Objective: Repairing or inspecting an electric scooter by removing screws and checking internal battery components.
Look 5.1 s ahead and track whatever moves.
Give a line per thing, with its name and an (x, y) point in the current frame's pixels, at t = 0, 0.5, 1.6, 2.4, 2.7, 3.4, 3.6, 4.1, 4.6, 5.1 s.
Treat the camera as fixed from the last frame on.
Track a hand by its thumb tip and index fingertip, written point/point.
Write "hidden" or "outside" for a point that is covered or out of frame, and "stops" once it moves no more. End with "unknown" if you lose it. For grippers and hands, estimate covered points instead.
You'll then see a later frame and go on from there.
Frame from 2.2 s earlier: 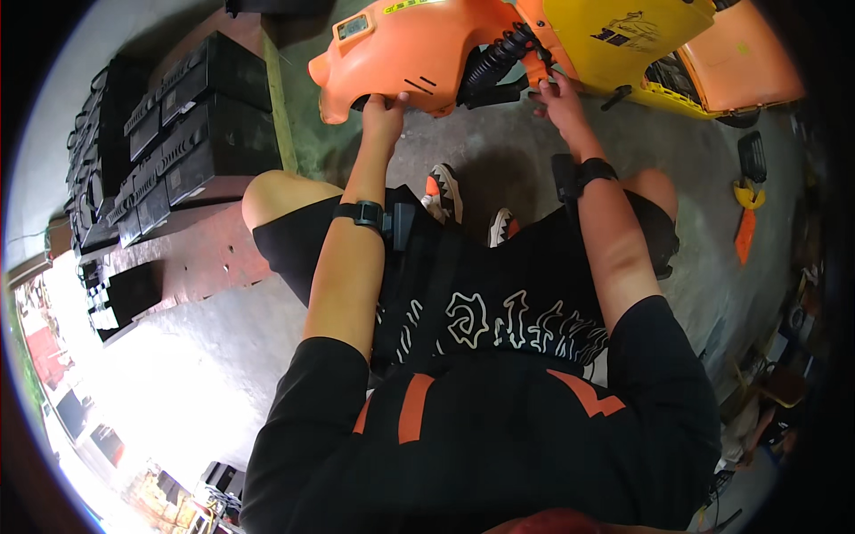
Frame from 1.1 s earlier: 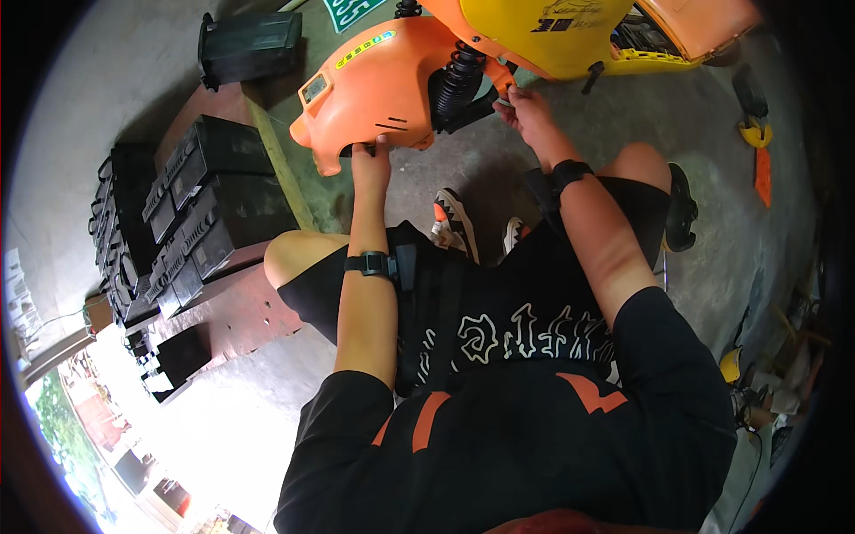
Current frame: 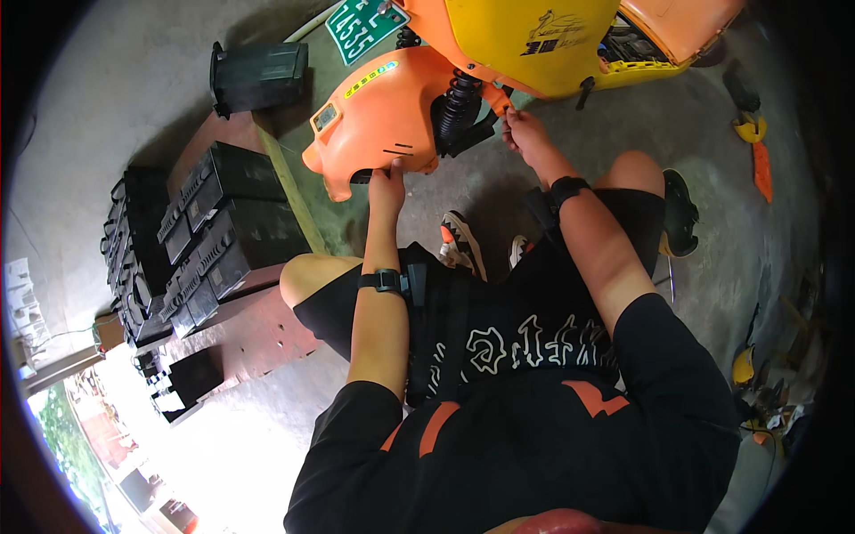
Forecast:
blue and black cordless drill: hidden (617, 227) (686, 181) (555, 166) (555, 167) (552, 165) (548, 165) (547, 169) stops
left hand: (397, 158)/(392, 161) (386, 156)/(394, 175) (478, 157)/(478, 161) (491, 105)/(490, 108) (495, 108)/(495, 112) stops
right hand: (508, 109)/(501, 119) (647, 148)/(635, 164) (673, 190)/(675, 165) (542, 179)/(540, 160) (541, 181)/(537, 168) (538, 179)/(532, 167) (534, 179)/(529, 169) (533, 178)/(527, 173) (533, 176)/(526, 167) (523, 183)/(522, 183)

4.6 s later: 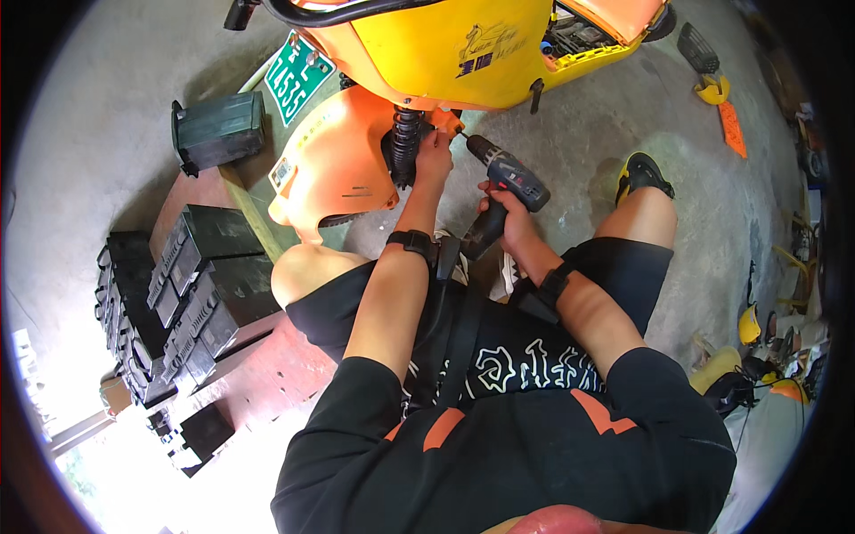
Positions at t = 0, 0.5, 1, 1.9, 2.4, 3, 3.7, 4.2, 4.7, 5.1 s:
blue and black cordless drill: (509, 180) (507, 180) (513, 177) (497, 179) (518, 173) (491, 199) (510, 203) (486, 224) stops
handful of small dark screws: hidden hidden hidden hidden hidden (446, 232) (435, 228) (425, 220) (406, 223) (406, 232)
left hand: (443, 127)/(449, 141) (444, 128)/(451, 138) (442, 129)/(449, 137) (445, 130)/(452, 139) (453, 132)/(458, 136) (445, 216)/(455, 210) (406, 203)/(440, 201) (377, 199)/(431, 183) (358, 216)/(401, 185) (370, 221)/(397, 205)
right hand: (496, 191)/(487, 183) (488, 199)/(486, 199) (511, 181)/(496, 176) (489, 205)/(488, 190) (509, 185)/(503, 174) (511, 199)/(514, 186) (527, 207)/(528, 191) (487, 187)/(496, 193) (418, 231)/(406, 215) (412, 225)/(410, 217)

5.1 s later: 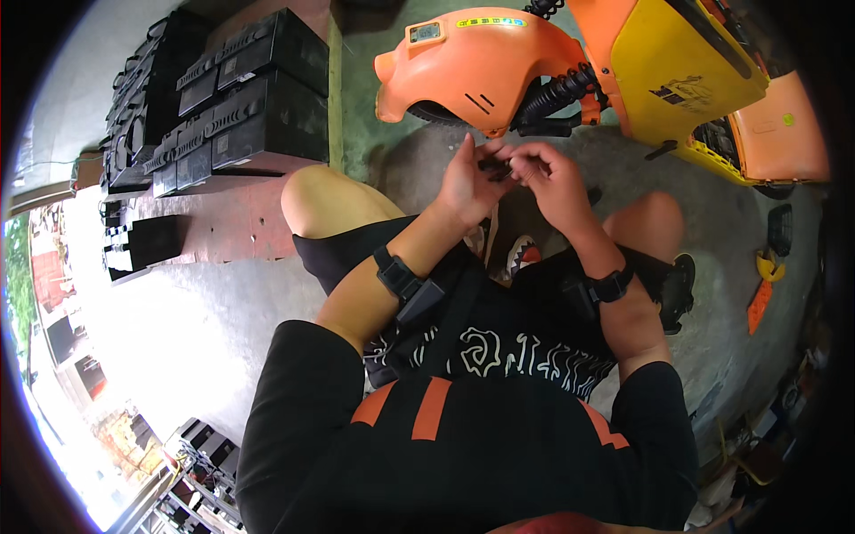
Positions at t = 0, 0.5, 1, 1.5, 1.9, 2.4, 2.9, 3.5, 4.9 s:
handful of small dark screws: (494, 168) (477, 164) hidden hidden hidden hidden hidden hidden hidden
left hand: (468, 135)/(504, 140) (474, 139)/(478, 133) (484, 139)/(490, 129) (478, 136)/(479, 138) (483, 138)/(484, 137) (483, 144)/(491, 132) stops
right hand: (514, 168)/(515, 159) (503, 150)/(499, 150) (492, 138)/(500, 136) (486, 137)/(505, 137) (492, 136)/(498, 138) (488, 135)/(498, 132) (489, 138)/(497, 134) (485, 133)/(494, 129) (490, 135)/(494, 146)

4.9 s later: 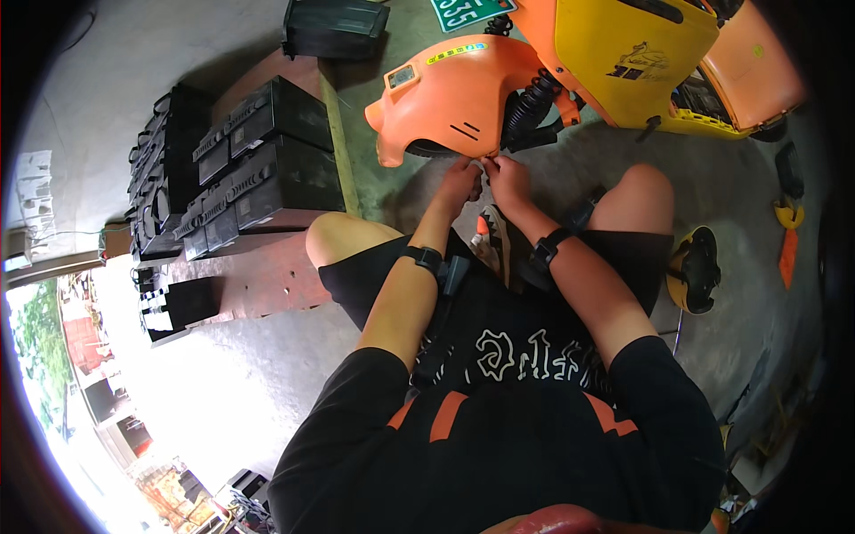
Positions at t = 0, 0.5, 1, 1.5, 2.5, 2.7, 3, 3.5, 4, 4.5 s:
left hand: (478, 169)/(485, 158) (479, 167)/(486, 158) (497, 163)/(499, 160) (492, 143)/(497, 143) (471, 146)/(480, 147) (474, 149)/(480, 155) stops
right hand: (485, 158)/(491, 168) (486, 158)/(490, 167) (494, 155)/(502, 152) (508, 138)/(499, 135) (485, 149)/(485, 148) stops

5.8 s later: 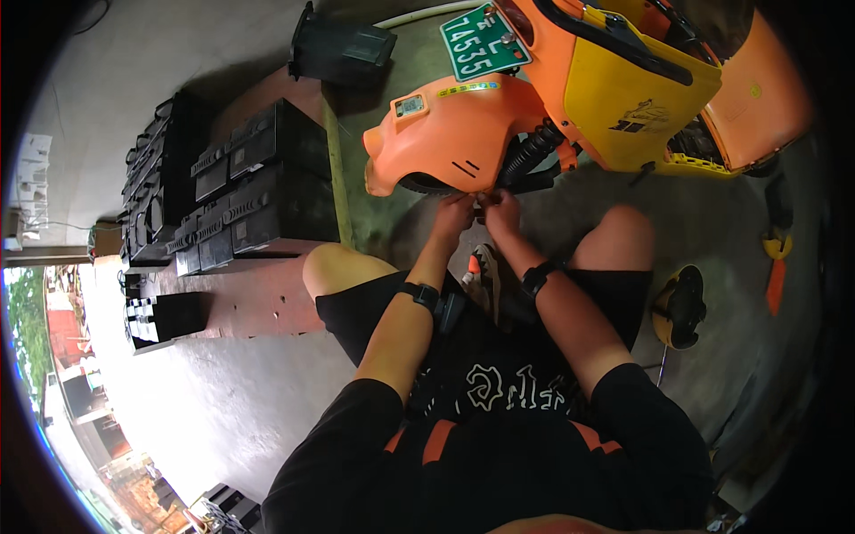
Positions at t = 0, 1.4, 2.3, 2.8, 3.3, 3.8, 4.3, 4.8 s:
right hand: (476, 195)/(485, 195) (481, 188)/(482, 194) (480, 190)/(487, 190) (478, 190)/(478, 192) (476, 191)/(477, 199) (481, 193)/(478, 200) (689, 239)/(672, 250) (565, 277)/(585, 248)

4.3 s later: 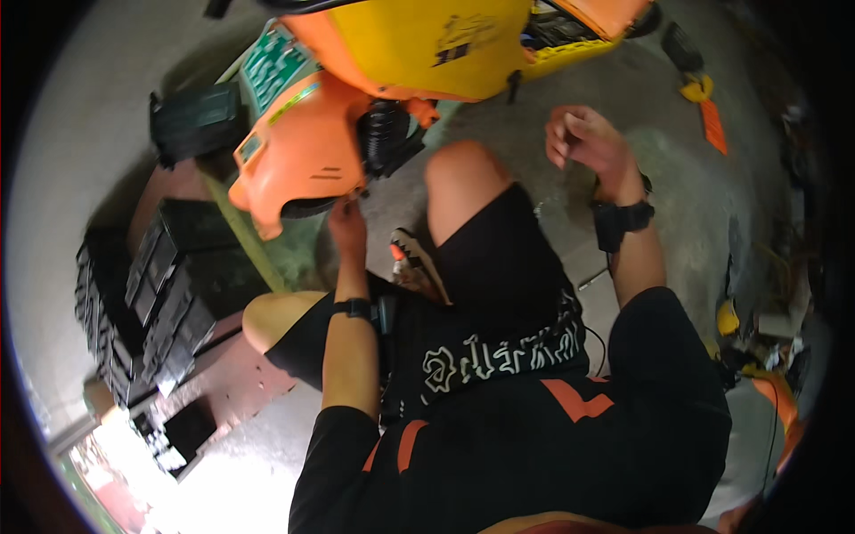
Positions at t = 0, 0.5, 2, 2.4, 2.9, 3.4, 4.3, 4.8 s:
blue and black cordless drill: hidden (486, 193) (423, 215) (414, 231) (408, 235) (407, 235) (401, 242) (399, 240)
right hand: (574, 128)/(562, 148) (492, 217)/(497, 182) (433, 241)/(399, 188) (437, 244)/(395, 209) (431, 246)/(390, 211) (435, 244)/(391, 210) (425, 245)/(387, 218) (422, 242)/(389, 213)

